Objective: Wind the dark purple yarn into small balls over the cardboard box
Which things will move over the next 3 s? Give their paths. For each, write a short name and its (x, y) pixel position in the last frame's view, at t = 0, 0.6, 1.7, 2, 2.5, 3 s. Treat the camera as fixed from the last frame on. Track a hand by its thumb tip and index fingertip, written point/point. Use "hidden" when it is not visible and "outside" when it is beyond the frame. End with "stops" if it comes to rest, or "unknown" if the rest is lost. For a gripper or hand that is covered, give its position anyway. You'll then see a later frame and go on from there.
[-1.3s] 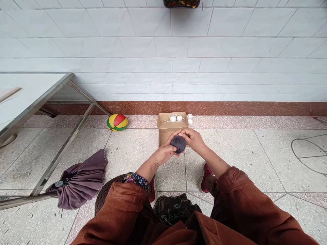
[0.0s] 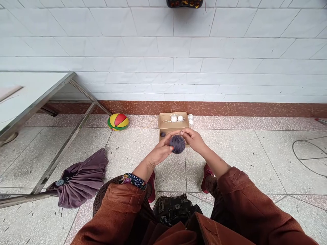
large dark purple yarn ball: (177, 144) (167, 136) (168, 137) (181, 148) (166, 133) (181, 149)
left hand: (175, 148)/(179, 133) (169, 138)/(169, 130) (171, 139)/(170, 133) (179, 152)/(182, 135) (167, 135)/(167, 130) (180, 152)/(181, 134)
right hand: (181, 133)/(181, 137) (174, 150)/(174, 152) (175, 149)/(176, 151) (183, 133)/(183, 137) (177, 143)/(177, 147) (183, 132)/(184, 136)

